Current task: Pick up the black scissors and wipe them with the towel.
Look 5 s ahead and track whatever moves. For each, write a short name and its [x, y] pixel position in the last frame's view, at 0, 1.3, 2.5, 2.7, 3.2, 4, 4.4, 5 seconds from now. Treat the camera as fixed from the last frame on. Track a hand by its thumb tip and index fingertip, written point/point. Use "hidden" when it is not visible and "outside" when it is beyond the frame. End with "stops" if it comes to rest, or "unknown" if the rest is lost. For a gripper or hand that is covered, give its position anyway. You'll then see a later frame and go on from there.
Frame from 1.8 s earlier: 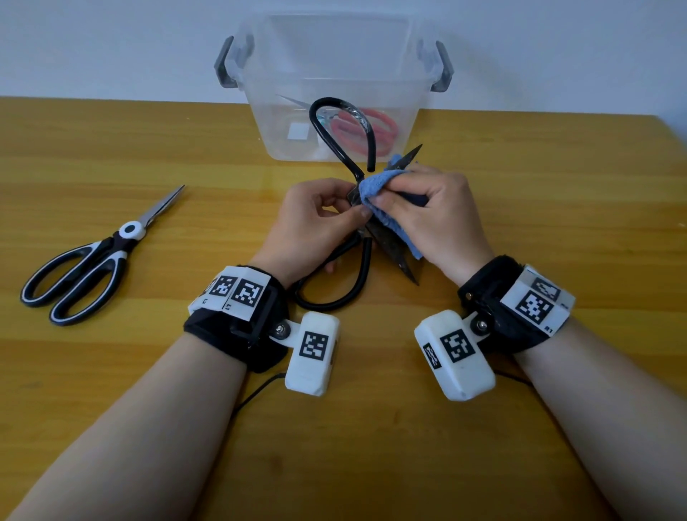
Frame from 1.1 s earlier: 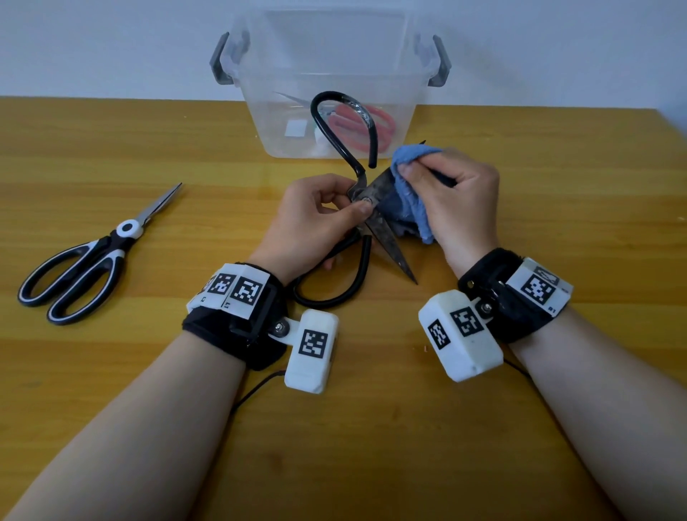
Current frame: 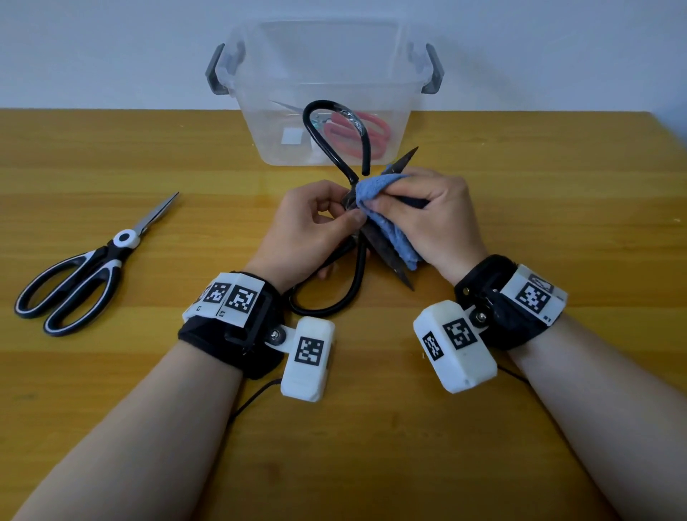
blue towel: [388, 214] [386, 217] [424, 173] [414, 172] [381, 195] [407, 198] [409, 198] [385, 212]
right hand: [368, 198]/[367, 191] [364, 202]/[362, 199] [455, 156]/[446, 145] [446, 172]/[426, 162] [365, 196]/[359, 187] [400, 171]/[400, 167] [410, 164]/[409, 158] [368, 198]/[365, 193]

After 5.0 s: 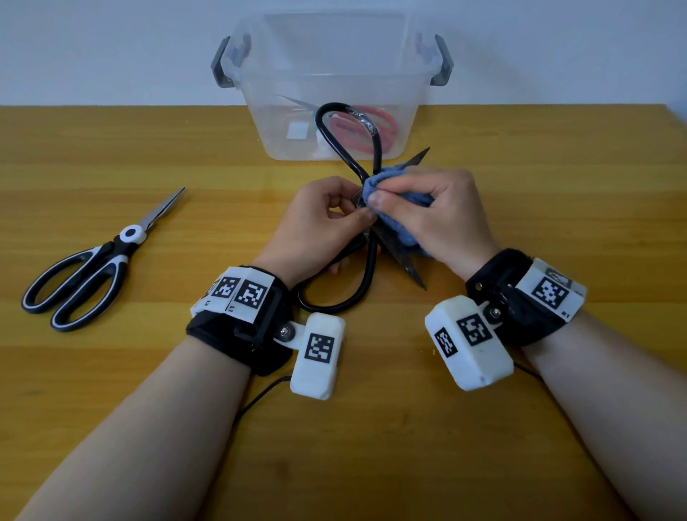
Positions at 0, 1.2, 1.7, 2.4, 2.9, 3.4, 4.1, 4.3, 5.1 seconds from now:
blue towel: [394, 206] [428, 188] [433, 189] [414, 166] [411, 185] [405, 194] [417, 197] [398, 208] [431, 190]
right hand: [377, 191]/[374, 186] [441, 151]/[442, 137] [450, 147]/[452, 135] [405, 178]/[391, 154] [394, 169]/[393, 167] [394, 179]/[387, 177] [411, 162]/[405, 159] [378, 187]/[374, 181] [430, 150]/[426, 144]

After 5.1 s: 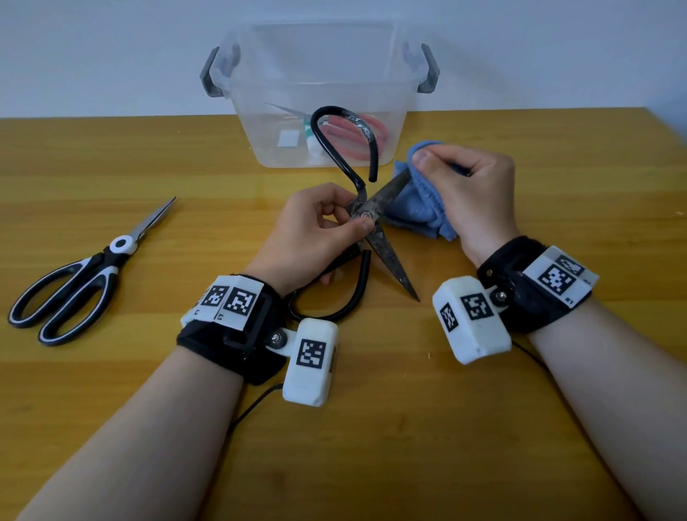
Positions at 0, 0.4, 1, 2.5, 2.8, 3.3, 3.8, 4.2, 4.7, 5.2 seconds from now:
black metal scissors: [366, 216] [366, 217] [365, 219] [357, 210] [363, 213] [353, 208] [360, 213] stops
blue towel: [422, 194] [423, 195] [424, 194] [391, 214] [416, 194] [385, 212] [390, 219] [399, 215] [389, 222] [411, 215]
right hand: [419, 155]/[416, 149] [424, 154]/[419, 151] [429, 155]/[423, 156] [368, 207]/[367, 195] [418, 159]/[416, 153] [376, 197]/[365, 187] [368, 197]/[359, 186] [380, 185]/[372, 172] [367, 195]/[356, 187] [393, 172]/[385, 158]

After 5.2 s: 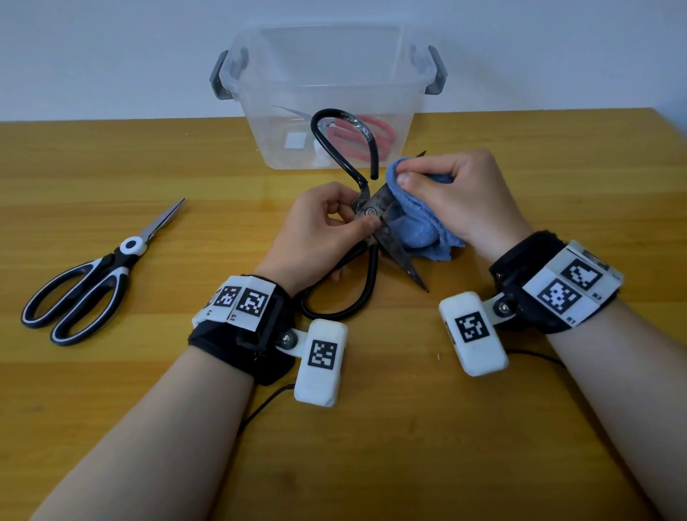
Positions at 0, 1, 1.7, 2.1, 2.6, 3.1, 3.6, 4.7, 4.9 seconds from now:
blue towel: [420, 216] [421, 216] [439, 201] [413, 226] [416, 223] [411, 224] [419, 218] [424, 207] [434, 196]
right hand: [401, 173]/[394, 159] [399, 173]/[392, 158] [449, 150]/[448, 137] [390, 194]/[385, 182] [399, 181]/[395, 167] [395, 191]/[389, 179] [404, 177]/[401, 162] [429, 158]/[425, 142] [458, 148]/[455, 135]

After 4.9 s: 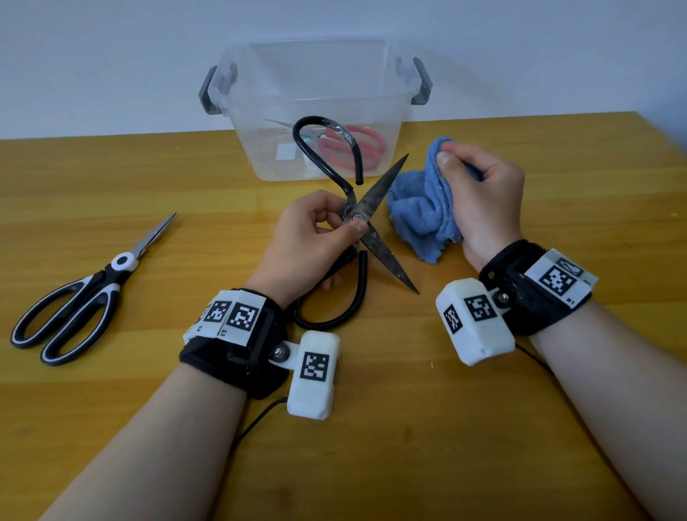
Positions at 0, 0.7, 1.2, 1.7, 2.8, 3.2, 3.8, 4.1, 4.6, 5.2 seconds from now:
blue towel: [424, 204] [406, 231] [415, 219] [398, 237] [400, 235] [418, 205] [394, 235] [429, 266] [419, 253] [430, 268]
left hand: [360, 220]/[352, 220] [366, 225]/[356, 224] [360, 219]/[351, 219] [361, 223]/[352, 220] [358, 219]/[357, 222] [360, 218]/[356, 224] [350, 207]/[349, 224] stops
right hand: [445, 157]/[441, 145] [386, 184]/[379, 171] [413, 171]/[410, 160] [372, 199]/[365, 189] [375, 207]/[369, 191] [431, 163]/[428, 148] [356, 224]/[362, 236] [366, 256]/[383, 263] [358, 222]/[369, 234] [376, 264]/[401, 261]

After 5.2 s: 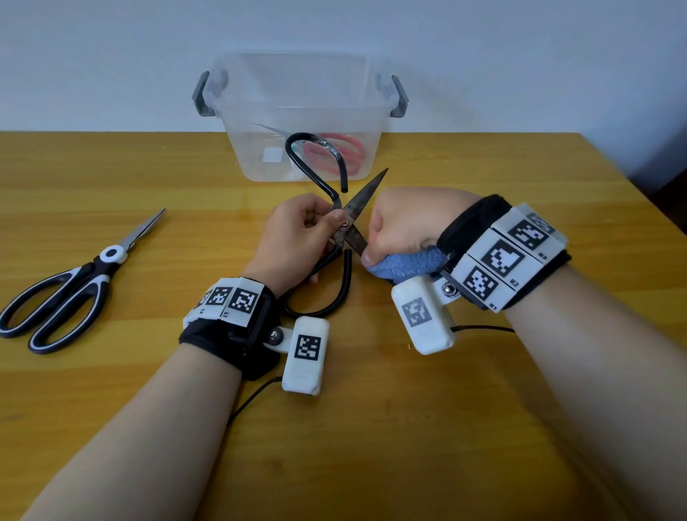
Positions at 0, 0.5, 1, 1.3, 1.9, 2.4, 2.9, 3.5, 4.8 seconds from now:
black metal scissors: [345, 223] [340, 220] [342, 225] [343, 222] [341, 222] [343, 224] [318, 195] [318, 198] [326, 206]
blue towel: [407, 262] [391, 236] [392, 253] [416, 278] [386, 248] [397, 267] [431, 240] [374, 200] [386, 241]
left hand: [338, 207]/[332, 221] [337, 205]/[331, 219] [336, 209]/[330, 223] [338, 207]/[332, 220] [336, 207]/[328, 221] [342, 211]/[333, 225] [308, 184]/[312, 198] [317, 189]/[312, 201] [323, 195]/[315, 211]
right hand: [359, 258]/[381, 256] [349, 217]/[356, 221] [354, 247]/[381, 244] [385, 282]/[415, 274] [352, 228]/[377, 228] [369, 261]/[393, 253] [408, 214]/[419, 222] [376, 181]/[365, 193] [346, 217]/[359, 214]

